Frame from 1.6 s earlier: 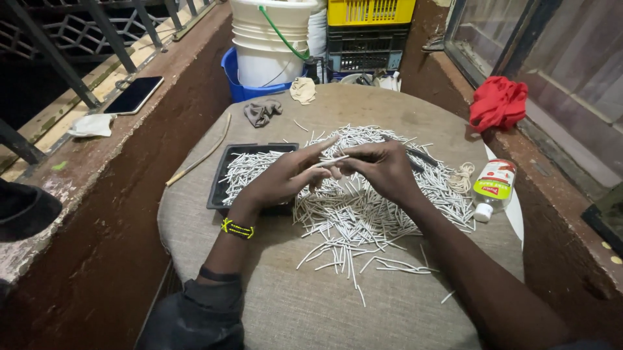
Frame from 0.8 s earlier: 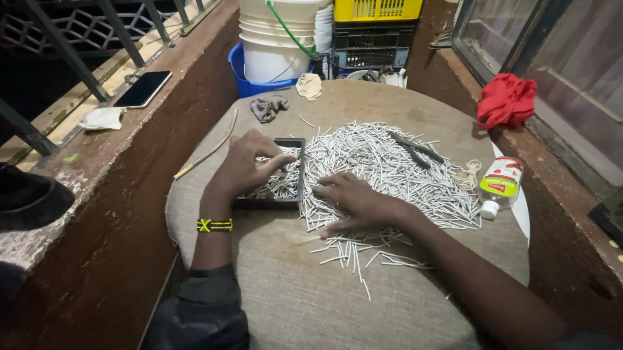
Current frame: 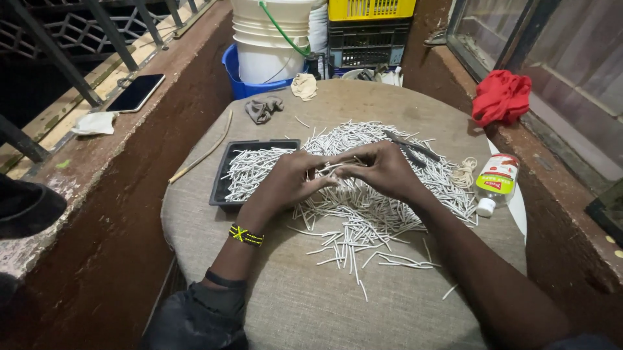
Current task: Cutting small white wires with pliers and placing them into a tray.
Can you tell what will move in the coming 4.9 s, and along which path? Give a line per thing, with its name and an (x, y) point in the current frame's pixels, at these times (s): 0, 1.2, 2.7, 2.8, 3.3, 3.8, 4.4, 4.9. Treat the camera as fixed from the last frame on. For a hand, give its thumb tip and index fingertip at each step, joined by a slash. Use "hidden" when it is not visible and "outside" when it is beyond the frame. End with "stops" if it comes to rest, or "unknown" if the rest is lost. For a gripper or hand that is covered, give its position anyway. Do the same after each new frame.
bunch of white wire pieces: hidden hidden (331, 198) (332, 193) (318, 168) (257, 174) hidden hidden
bunch of white wire pieces: hidden hidden hidden hidden hidden hidden (338, 200) (305, 169)
left hand: (334, 184)/(338, 159) (333, 209)/(335, 163) (334, 207)/(334, 178) (336, 210)/(339, 169) (326, 182)/(327, 152) (277, 189)/(274, 173) (328, 206)/(331, 172) (307, 171)/(313, 161)
right hand: (336, 176)/(330, 160) (336, 210)/(329, 205) (341, 220)/(329, 209) (332, 212)/(326, 202) (336, 168)/(328, 152) (343, 204)/(338, 192) (336, 215)/(325, 203) (326, 176)/(320, 153)

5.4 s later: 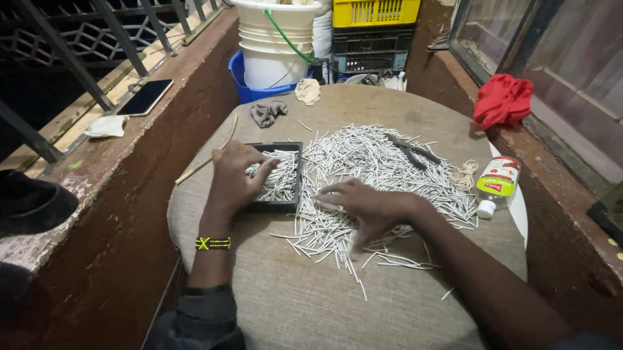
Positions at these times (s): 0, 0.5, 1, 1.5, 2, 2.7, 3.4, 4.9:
bunch of white wire pieces: hidden (330, 204) (315, 170) (270, 182) hidden hidden hidden hidden
bunch of white wire pieces: hidden hidden hidden hidden (325, 226) (329, 158) (284, 156) hidden
left hand: (278, 162)/(269, 168) (313, 186)/(311, 173) (315, 171)/(321, 163) (263, 181)/(278, 179) (347, 164)/(357, 172) (326, 171)/(334, 150) (296, 139)/(294, 147) (299, 147)/(292, 144)
right hand: (349, 266)/(310, 199) (326, 220)/(317, 212) (326, 178)/(323, 156) (333, 207)/(324, 184) (331, 228)/(321, 218) (333, 158)/(327, 146) (322, 237)/(305, 196) (363, 181)/(359, 149)

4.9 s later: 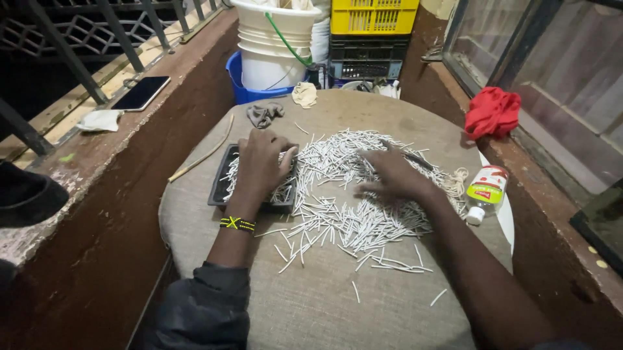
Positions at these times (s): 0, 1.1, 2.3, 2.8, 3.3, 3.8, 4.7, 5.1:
bunch of white wire pieces: hidden (342, 185) (335, 170) (336, 172) (279, 161) hidden hidden hidden
bunch of white wire pieces: hidden hidden hidden hidden hidden (340, 196) (333, 166) (287, 166)
left hand: (296, 151)/(289, 148) (326, 166)/(323, 165) (335, 183)/(340, 155) (332, 176)/(341, 173) (278, 163)/(285, 154) (333, 182)/(341, 167) (332, 166)/(334, 165) (280, 168)/(290, 165)
right hand: (358, 187)/(355, 155) (341, 199)/(334, 181) (341, 176)/(340, 133) (341, 181)/(347, 138) (339, 193)/(333, 176) (340, 218)/(329, 198) (338, 182)/(337, 150) (343, 227)/(331, 189)

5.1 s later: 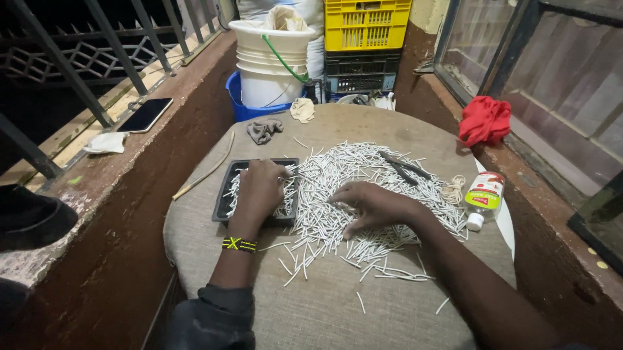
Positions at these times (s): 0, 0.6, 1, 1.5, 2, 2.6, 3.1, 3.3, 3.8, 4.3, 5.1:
bunch of white wire pieces: hidden (336, 184) (291, 175) hidden hidden hidden hidden hidden hidden hidden hidden
bunch of white wire pieces: hidden hidden hidden hidden hidden (334, 204) (328, 182) (282, 175) hidden hidden hidden
bunch of white wire pieces: hidden hidden hidden hidden hidden hidden hidden hidden (330, 210) (333, 182) (276, 174)
left hand: (277, 183)/(287, 180) (335, 193)/(337, 179) (307, 170)/(306, 165) (281, 175)/(288, 158) (281, 182)/(291, 170) (343, 225)/(347, 189) (328, 182)/(335, 174) (297, 164)/(297, 161) (311, 177)/(310, 174) (333, 203)/(333, 169) (286, 175)/(279, 160)
right hand: (340, 239)/(327, 201) (340, 189)/(339, 176) (343, 188)/(338, 176) (338, 202)/(333, 192) (339, 205)/(332, 195) (345, 206)/(343, 209) (334, 188)/(333, 153) (330, 194)/(325, 159) (326, 226)/(319, 211) (333, 196)/(337, 164) (334, 189)/(334, 171)

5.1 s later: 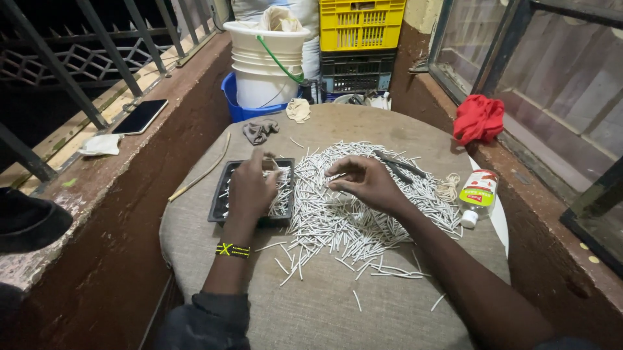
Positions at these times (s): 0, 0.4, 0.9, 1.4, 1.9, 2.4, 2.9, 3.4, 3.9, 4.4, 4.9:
bunch of white wire pieces: hidden hidden (334, 194) (330, 187) (270, 176) hidden hidden hidden hidden hidden hidden
bunch of white wire pieces: hidden hidden hidden hidden hidden (325, 195) (326, 182) (280, 163) hidden hidden hidden
bunch of white wire pieces: hidden hidden hidden hidden hidden hidden hidden hidden hidden (329, 188) (278, 174)
left hand: (283, 175)/(275, 160) (287, 178)/(274, 163) (343, 215)/(342, 180) (326, 190)/(332, 182) (276, 182)/(278, 185) (333, 198)/(334, 180) (329, 189)/(325, 175) (283, 163)/(277, 160) (284, 171)/(284, 170) (330, 208)/(332, 176) (277, 176)/(280, 170)
right hand: (331, 188)/(330, 171) (333, 244)/(321, 205) (338, 200)/(333, 185) (337, 185)/(336, 155) (316, 243)/(309, 192) (329, 209)/(326, 203) (328, 188)/(324, 167) (334, 178)/(331, 161) (326, 238)/(316, 212) (333, 203)/(329, 178) (330, 189)/(329, 174)

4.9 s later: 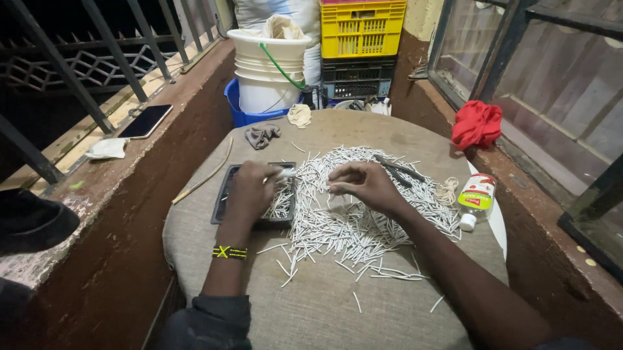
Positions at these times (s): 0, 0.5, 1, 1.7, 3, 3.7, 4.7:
bunch of white wire pieces: hidden (323, 222) (329, 186) (274, 186) hidden hidden hidden
bunch of white wire pieces: hidden hidden hidden hidden hidden (307, 234) (300, 177)
left hand: (279, 179)/(282, 173) (303, 186)/(302, 180) (330, 207)/(336, 169) (278, 189)/(278, 187) (298, 174)/(302, 171) (290, 179)/(287, 178) (299, 173)/(298, 164)
right hand: (331, 191)/(330, 176) (323, 246)/(315, 221) (328, 203)/(333, 172) (328, 240)/(312, 204) (326, 189)/(325, 173) (308, 245)/(297, 234) (322, 185)/(316, 170)

